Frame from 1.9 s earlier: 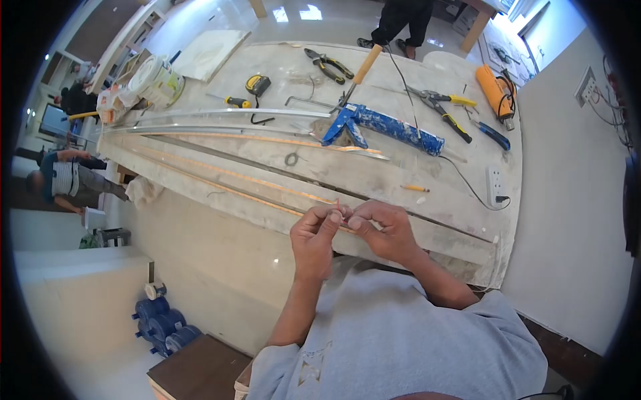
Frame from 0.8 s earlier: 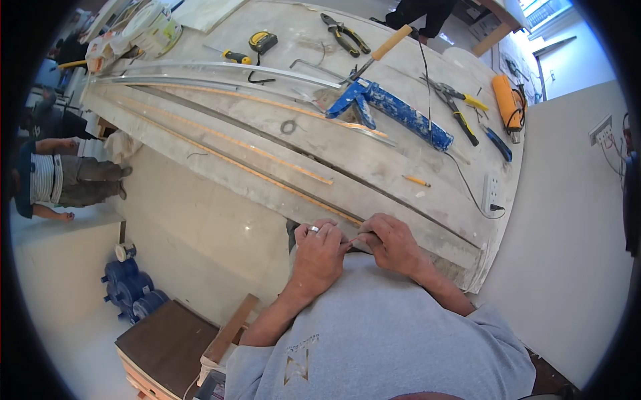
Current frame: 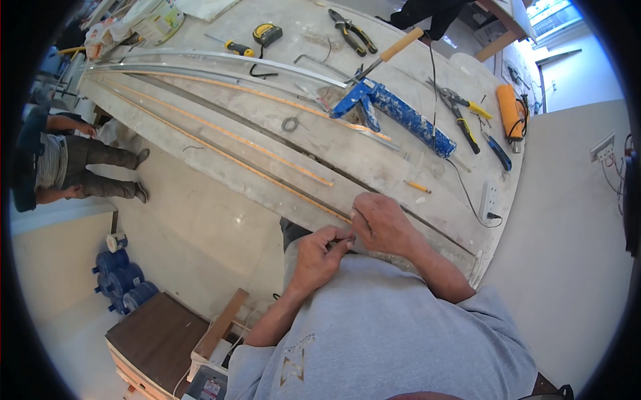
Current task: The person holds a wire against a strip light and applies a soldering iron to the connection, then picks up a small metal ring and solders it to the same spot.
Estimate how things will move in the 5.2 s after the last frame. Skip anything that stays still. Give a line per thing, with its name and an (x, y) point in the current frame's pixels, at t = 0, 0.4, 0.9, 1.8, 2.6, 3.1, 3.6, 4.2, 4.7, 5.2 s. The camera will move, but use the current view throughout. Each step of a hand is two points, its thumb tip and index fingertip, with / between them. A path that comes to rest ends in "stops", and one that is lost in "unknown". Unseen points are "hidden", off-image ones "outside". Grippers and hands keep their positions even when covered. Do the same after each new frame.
wooden-handled soldering iron: (387, 55) (387, 55) (387, 55) (418, 48) (363, 121) (363, 125) stops
short thin red wire: (352, 234) (347, 230) (347, 229) (347, 203) (343, 198) stops
left hand: (348, 241)/(349, 237) (347, 233)/(348, 233) (347, 233)/(350, 231) (348, 198)/(351, 206) (345, 195)/(348, 205) stops
right hand: (357, 212)/(363, 208) (363, 199)/(361, 198) (389, 144)/(391, 149) (423, 41)/(423, 41) (374, 116)/(372, 109) (373, 118)/(372, 112) (374, 122)/(372, 115) (372, 122)/(370, 115) (374, 116)/(370, 117) (373, 115)/(371, 119)

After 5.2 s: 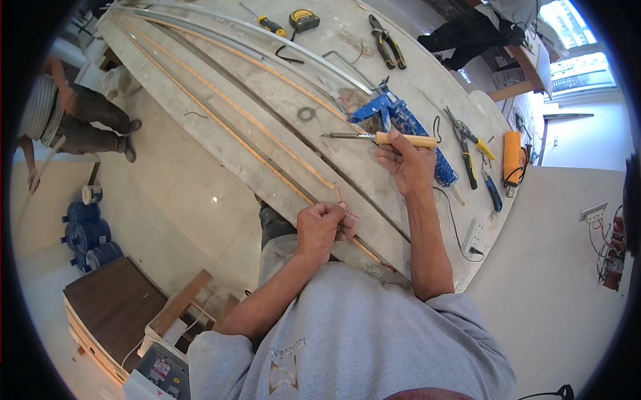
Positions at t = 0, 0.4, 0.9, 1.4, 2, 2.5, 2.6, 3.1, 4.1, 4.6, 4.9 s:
wooden-handled soldering iron: (381, 138) (389, 146) (402, 188) (398, 199) (398, 199) (397, 199) (398, 199) (399, 201) (396, 200) stops
right hand: (395, 130)/(389, 132) (406, 138)/(399, 141) (420, 182)/(412, 182) (415, 197)/(409, 193) unknown

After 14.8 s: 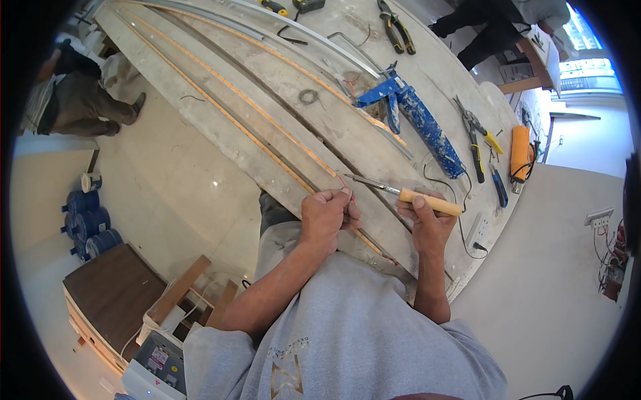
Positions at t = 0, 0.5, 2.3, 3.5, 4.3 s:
wooden-handled soldering iron: (404, 194) (403, 195) (395, 200) stops
right hand: (418, 196)/(416, 189) (418, 196)/(416, 190) (405, 208)/(409, 194) (406, 207)/(410, 195) (400, 215)/(408, 199)

